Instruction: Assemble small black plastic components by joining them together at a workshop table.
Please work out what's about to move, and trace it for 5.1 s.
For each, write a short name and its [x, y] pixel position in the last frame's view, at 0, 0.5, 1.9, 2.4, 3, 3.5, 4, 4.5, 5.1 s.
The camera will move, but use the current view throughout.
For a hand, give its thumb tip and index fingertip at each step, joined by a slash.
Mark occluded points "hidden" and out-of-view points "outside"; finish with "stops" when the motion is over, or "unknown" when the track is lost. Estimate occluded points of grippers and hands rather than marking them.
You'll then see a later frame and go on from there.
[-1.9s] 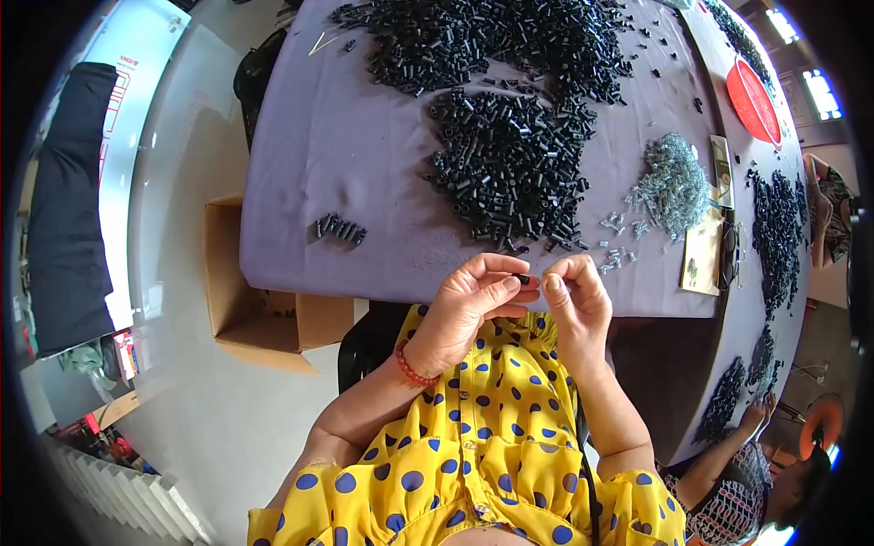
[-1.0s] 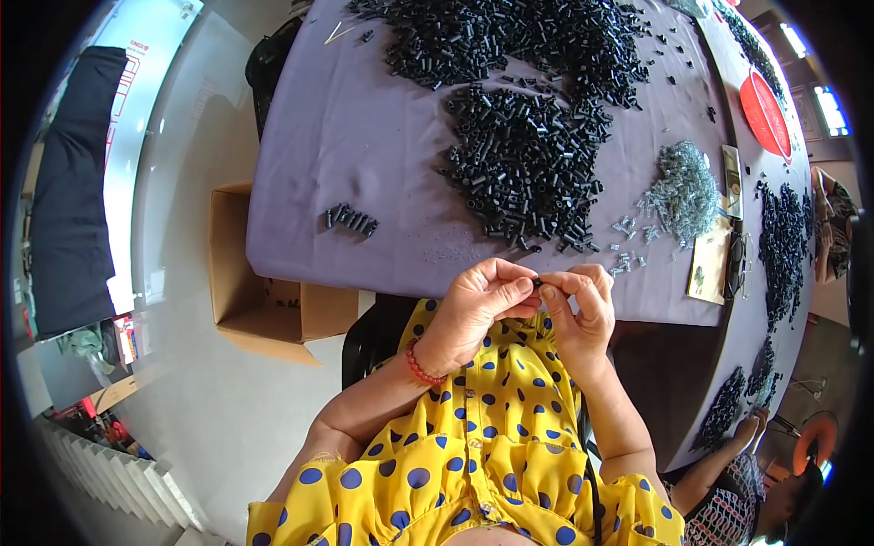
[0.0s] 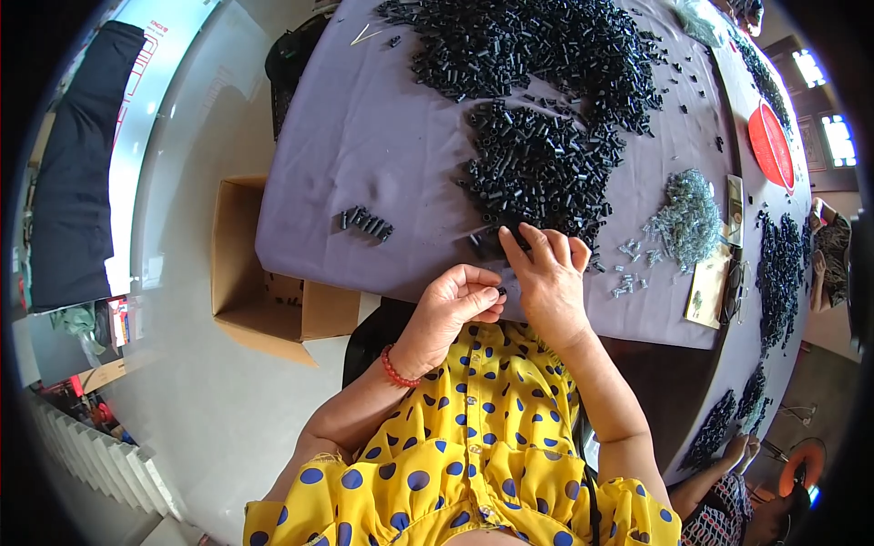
black plastic sleeve: [500, 291] [471, 286] [468, 278] [510, 291] [510, 293] [513, 296] [514, 296] [514, 296] [520, 298]
left hand: [490, 288]/[495, 281] [462, 285]/[467, 275] [457, 276]/[463, 266] [494, 288]/[499, 283] [497, 290]/[500, 283] [500, 293]/[503, 286] unknown
right hand: [526, 272]/[511, 229] [495, 267]/[494, 255] [506, 281]/[497, 258] [536, 288]/[528, 273] [536, 284]/[527, 275] [531, 287]/[525, 279] [530, 290]/[525, 278] [528, 291]/[527, 279] [522, 301]/[528, 287]

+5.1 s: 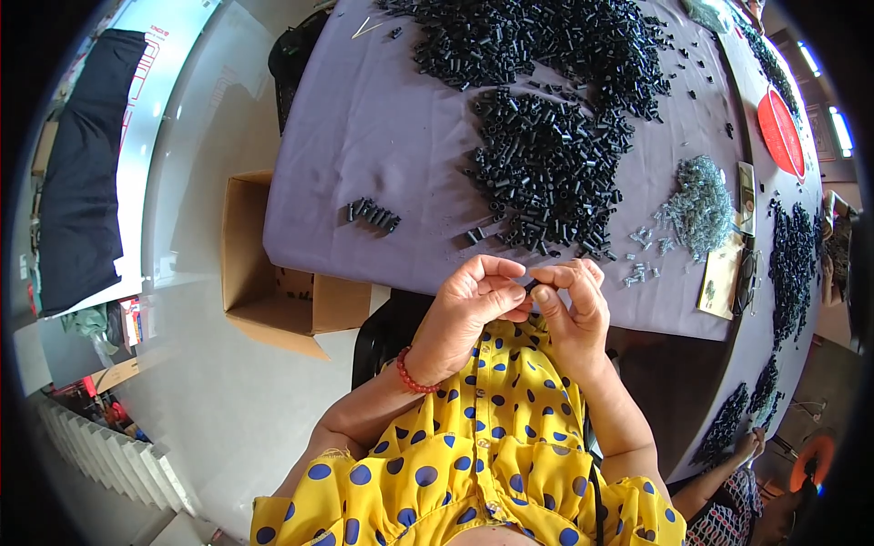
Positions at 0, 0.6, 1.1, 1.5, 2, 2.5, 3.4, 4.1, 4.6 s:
black plastic sleeve: [529, 288] [528, 288] [526, 288] [530, 291] [526, 288] [344, 207] stops
left hand: [513, 284]/[516, 269] [513, 276]/[522, 265] [510, 277]/[520, 264] [512, 280]/[524, 263] [512, 280]/[521, 261] [350, 210]/[332, 196] [475, 242]/[480, 223] [484, 250]/[485, 228] [496, 265]/[495, 242]
right hand: [531, 291]/[536, 276] [522, 298]/[530, 262] [522, 300]/[534, 263] [524, 301]/[535, 270] [519, 299]/[529, 268] [542, 287]/[534, 266] [560, 299]/[557, 280] [630, 260]/[638, 260] [625, 258]/[632, 261]

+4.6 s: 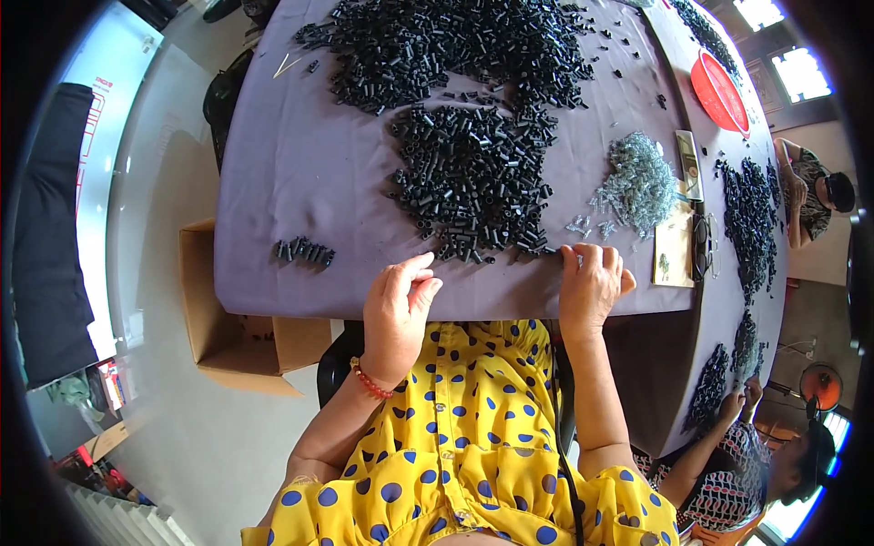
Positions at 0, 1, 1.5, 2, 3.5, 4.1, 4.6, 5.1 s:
left hand: [435, 281]/[428, 259] [441, 289]/[434, 266] [441, 289]/[432, 265] [450, 294]/[460, 282] [439, 293]/[450, 289] [446, 293]/[457, 290] [449, 294]/[462, 292] [463, 300]/[476, 285]
right hand: [569, 249]/[576, 251] [580, 243]/[581, 236] [577, 242]/[578, 239] [576, 241]/[581, 239] [698, 244]/[695, 237] [634, 246]/[640, 251] [640, 249]/[634, 253] [518, 281]/[520, 282]

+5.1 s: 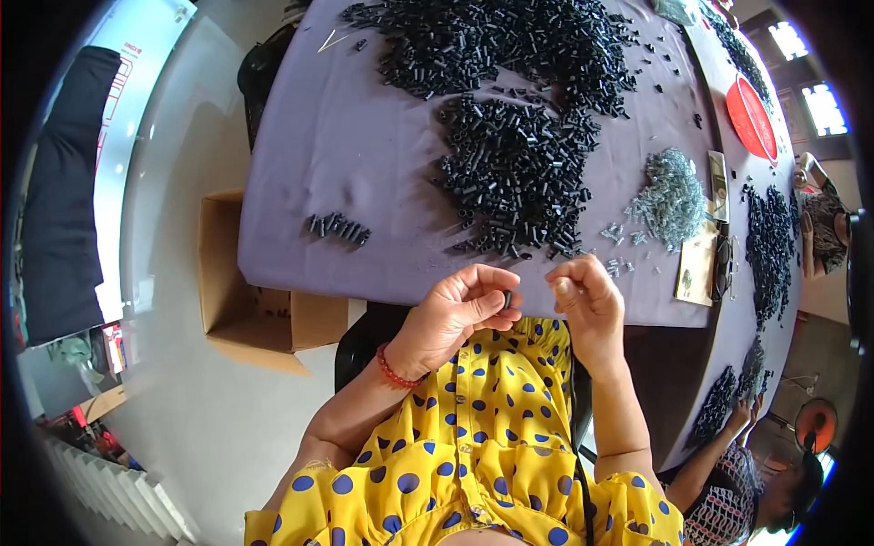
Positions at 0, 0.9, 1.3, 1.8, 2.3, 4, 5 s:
black plastic sleeve: [507, 299] [508, 287] [510, 288] [494, 303] [457, 299] [507, 275] [507, 279]
small clear plastic insert: [554, 283] [523, 284] [519, 285] [503, 301] hidden hidden hidden
left hand: [496, 293]/[510, 279] [503, 293]/[502, 279] [500, 287]/[502, 274] [480, 299]/[483, 283] [445, 298]/[447, 284] [492, 272]/[493, 257] [492, 278]/[492, 262]
right hand: [552, 280]/[553, 281] [527, 276]/[525, 281] [520, 280]/[523, 280] [510, 294]/[505, 283] [478, 263]/[464, 244] [527, 266]/[521, 252] [519, 277]/[520, 265]

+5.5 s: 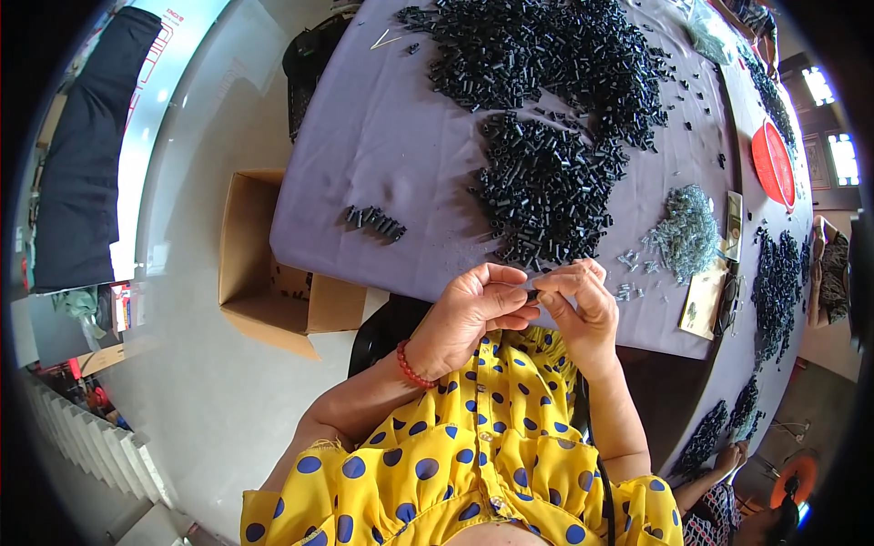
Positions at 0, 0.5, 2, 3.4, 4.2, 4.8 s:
black plastic sleeve: [533, 295] [536, 289] [529, 292] [351, 209] stops
left hand: [519, 286]/[520, 275] [521, 282]/[526, 271] [514, 282]/[524, 270] [408, 218]/[403, 201] [492, 248]/[494, 234] [517, 295]/[529, 280]
right hand: [538, 293]/[541, 281] [525, 302]/[541, 270] [522, 300]/[528, 276] [527, 297]/[524, 284] [547, 295]/[540, 263] [614, 286]/[613, 270]

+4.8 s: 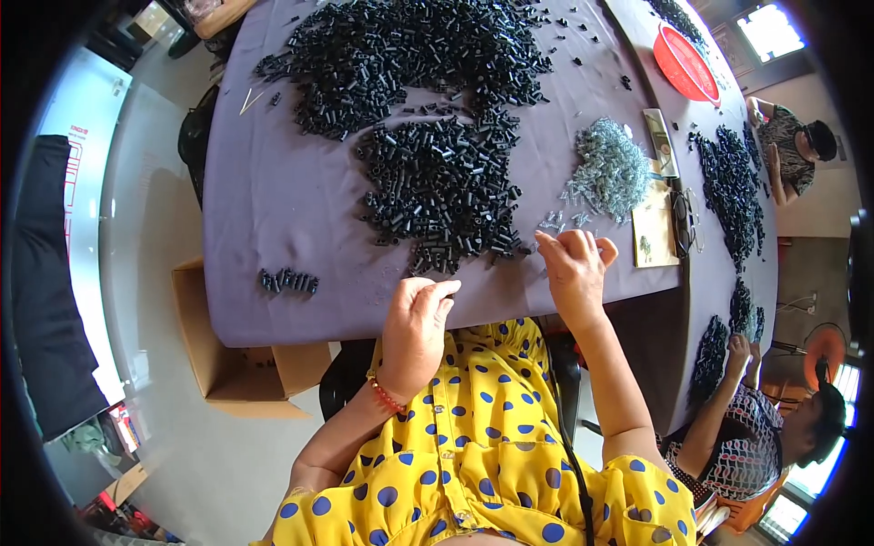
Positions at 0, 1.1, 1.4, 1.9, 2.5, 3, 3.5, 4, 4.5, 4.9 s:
black plastic sleeve: hidden [461, 293] [467, 295] [462, 302] [429, 300] [398, 294] [404, 296] [403, 294] [439, 290] [442, 293]
black plastic plug: hidden hidden hidden hidden hidden hidden hidden [426, 267] [452, 277] [452, 282]
left hand: [446, 302]/[451, 284] [461, 304]/[454, 290] [457, 299]/[457, 289] [448, 301]/[451, 290] [420, 302]/[429, 290] [387, 295]/[398, 283] [391, 295]/[401, 283] [393, 295]/[402, 283] [428, 295]/[430, 274] [433, 298]/[432, 278]
right hand: [548, 253]/[541, 238] [477, 287]/[471, 285] [473, 289]/[472, 283] [470, 301]/[464, 293] [474, 270]/[470, 255] [439, 280]/[420, 263] [427, 284]/[418, 267] [434, 272]/[426, 257] [461, 275]/[453, 265] [459, 280]/[448, 269]

